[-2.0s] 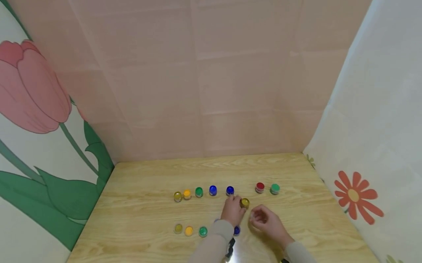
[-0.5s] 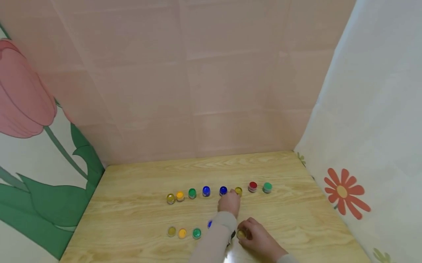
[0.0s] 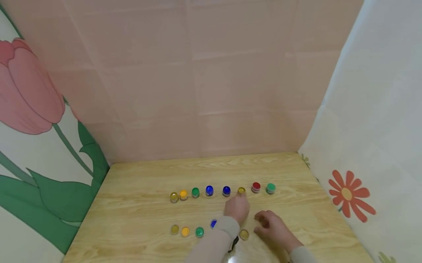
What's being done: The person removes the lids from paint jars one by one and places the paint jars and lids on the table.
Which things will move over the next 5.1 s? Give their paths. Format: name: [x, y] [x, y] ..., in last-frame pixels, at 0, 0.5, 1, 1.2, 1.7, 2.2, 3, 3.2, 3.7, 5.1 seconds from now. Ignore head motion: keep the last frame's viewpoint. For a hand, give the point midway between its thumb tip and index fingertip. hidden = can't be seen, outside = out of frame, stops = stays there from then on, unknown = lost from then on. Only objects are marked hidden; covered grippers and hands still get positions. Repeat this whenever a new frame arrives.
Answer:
red paint jar: [256, 188] [256, 188] [257, 189] [257, 192] [255, 204] stops
red jar lid: [256, 186] [256, 186] [257, 186] [257, 189] [256, 201] stops
left hand: [256, 200] [264, 195] [266, 192] [266, 194] [263, 201] [262, 206] stops
right hand: [265, 223] [276, 196] [272, 193] [274, 195] [270, 204] [267, 206] stops

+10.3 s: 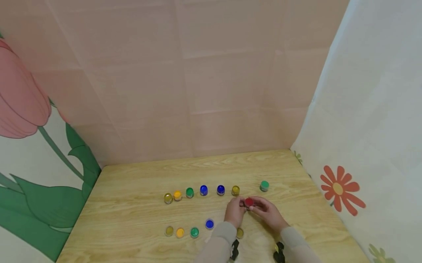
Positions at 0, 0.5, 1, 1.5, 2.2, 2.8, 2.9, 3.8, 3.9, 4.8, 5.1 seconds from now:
red paint jar: [249, 205] [249, 205] [248, 205] [249, 204] [249, 204] [248, 205] [249, 205] [247, 198] [247, 198] [248, 191] [248, 191]
red jar lid: [249, 202] [249, 202] [249, 202] [249, 201] [249, 201] [251, 199] [251, 199] [259, 220] [260, 225] [256, 236] [256, 235]
right hand: [261, 202] [262, 201] [261, 202] [261, 202] [262, 201] [263, 199] [264, 198] [268, 220] [268, 224] [262, 236] [262, 236]

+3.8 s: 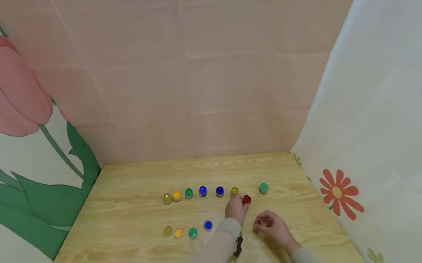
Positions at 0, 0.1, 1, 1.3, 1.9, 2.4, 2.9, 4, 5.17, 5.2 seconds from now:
red jar lid: [258, 222] [259, 227] [254, 238] stops
green paint jar with lid: [264, 188] [264, 188] [264, 188] [264, 188] [264, 188] [264, 188] [264, 189] [257, 204] [253, 206] [253, 206]
left hand: [256, 202] [256, 202] [257, 199] [258, 199] [264, 202] [272, 194] [272, 197] [263, 204] [262, 207] [262, 207]
right hand: [267, 222] [266, 226] [260, 238] [260, 238] [277, 214] [281, 190] [277, 190] [270, 204] [265, 205] [265, 205]

